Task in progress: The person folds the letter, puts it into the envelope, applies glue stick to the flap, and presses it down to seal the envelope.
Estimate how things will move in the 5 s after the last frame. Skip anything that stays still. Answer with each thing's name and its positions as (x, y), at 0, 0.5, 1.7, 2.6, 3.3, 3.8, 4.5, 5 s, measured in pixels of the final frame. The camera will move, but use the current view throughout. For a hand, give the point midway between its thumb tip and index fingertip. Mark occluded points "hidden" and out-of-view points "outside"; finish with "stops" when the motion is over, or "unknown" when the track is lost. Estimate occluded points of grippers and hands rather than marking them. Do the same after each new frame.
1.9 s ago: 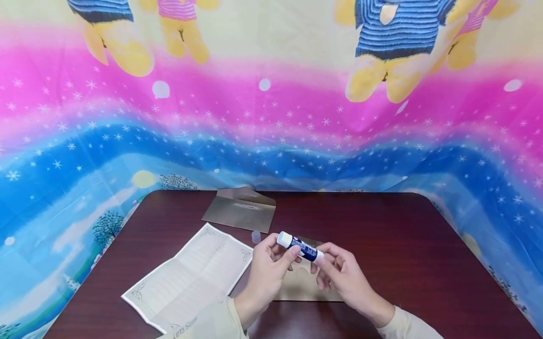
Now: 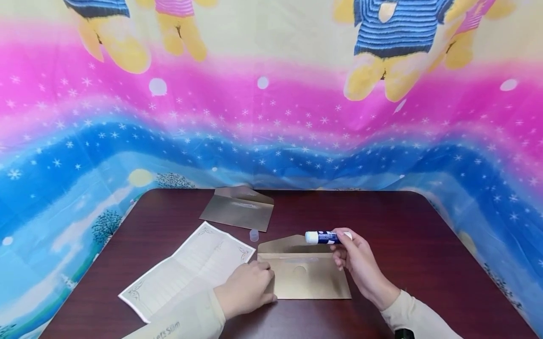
blue and white glue stick: (327, 237) (314, 237) (292, 251) (302, 249) (325, 248) (317, 242) (309, 251) (326, 251)
right hand: (336, 233) (318, 234) (291, 253) (304, 249) (326, 248) (317, 245) (310, 253) (328, 253)

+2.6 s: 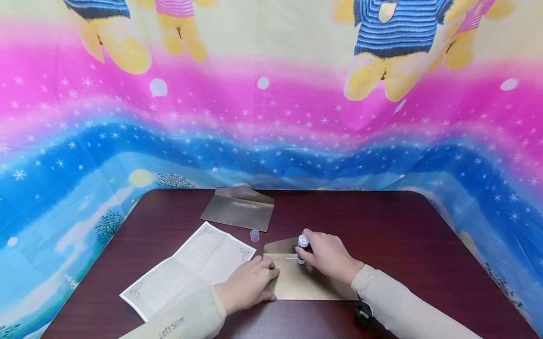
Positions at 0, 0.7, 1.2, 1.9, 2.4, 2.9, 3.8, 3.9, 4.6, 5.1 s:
blue and white glue stick: (303, 249) (325, 248) (318, 242) (310, 251) (327, 251) (331, 231) (300, 241) (296, 244) (295, 246) (291, 246)
left hand: (280, 287) (280, 287) (280, 288) (279, 286) (279, 285) (280, 285) (302, 244) (301, 243) (299, 240) (297, 241)
right hand: (304, 249) (326, 248) (317, 245) (311, 253) (329, 253) (335, 231) (309, 246) (304, 251) (303, 263) (301, 263)

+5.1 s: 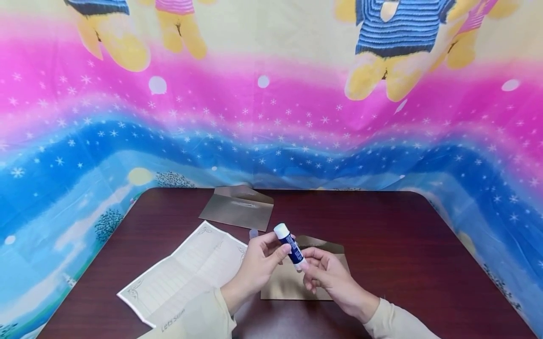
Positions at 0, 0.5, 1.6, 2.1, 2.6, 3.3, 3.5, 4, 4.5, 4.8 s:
blue and white glue stick: (290, 247) (291, 248) (297, 253) (297, 253) (305, 248) (306, 246) stops
translucent glue stick cap: (254, 234) (254, 234) (254, 234) (254, 234) (254, 234) (254, 234) (254, 234) (254, 232) (256, 231) (263, 228)
left hand: (296, 241) (296, 243) (301, 253) (301, 254) (278, 230) (263, 228) (262, 229) (261, 234) (262, 232) (269, 218)
right hand: (300, 263) (300, 267) (299, 265) (300, 265) (309, 260) (310, 257) stops

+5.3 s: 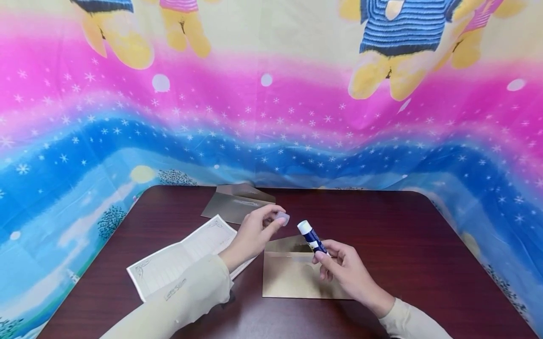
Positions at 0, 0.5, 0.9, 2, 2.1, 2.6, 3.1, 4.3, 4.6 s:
blue and white glue stick: (313, 241) (312, 247) (310, 255) (312, 254) (310, 256) (327, 257) (363, 245) (378, 249) (378, 249)
translucent glue stick cap: (283, 218) (289, 233) (290, 249) (297, 246) (302, 247) (318, 243) (356, 230) (372, 235) (371, 235)
left hand: (288, 218) (296, 236) (296, 253) (308, 250) (312, 251) (311, 245) (301, 251) (296, 260) (296, 261)
right hand: (317, 252) (317, 254) (312, 259) (313, 262) (314, 265) (329, 264) (364, 247) (382, 252) (381, 250)

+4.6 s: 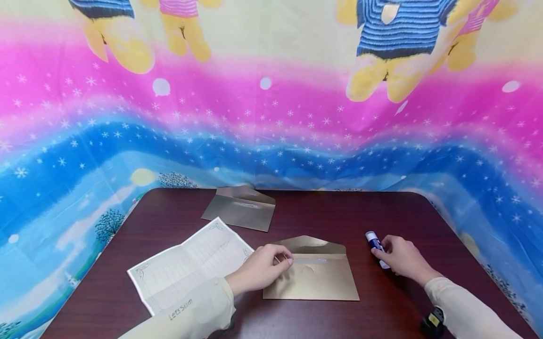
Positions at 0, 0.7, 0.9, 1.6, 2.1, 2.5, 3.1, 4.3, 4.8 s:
left hand: (296, 262) (296, 264) (295, 264) (295, 266) (295, 266) (295, 267) (294, 267) (289, 255) (285, 255)
right hand: (381, 251) (381, 251) (381, 251) (385, 253) (385, 253) (385, 252) (384, 251) (331, 254) (323, 254)

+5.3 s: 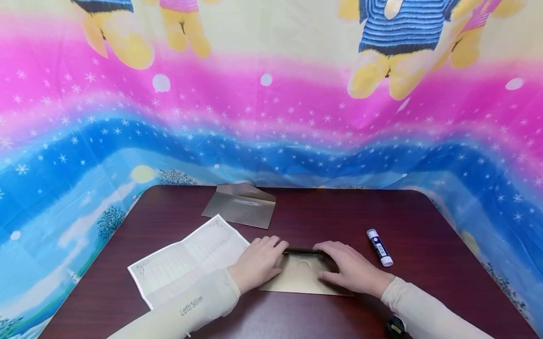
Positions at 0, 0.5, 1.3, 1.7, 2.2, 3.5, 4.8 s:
gold envelope: (304, 270) (306, 273) (305, 274) (303, 274) (301, 274) (305, 274) (307, 247)
left hand: (287, 260) (300, 271) (303, 277) (288, 276) (282, 277) (280, 277) (287, 252)
right hand: (318, 262) (311, 274) (311, 274) (311, 275) (305, 273) (332, 280) (334, 253)

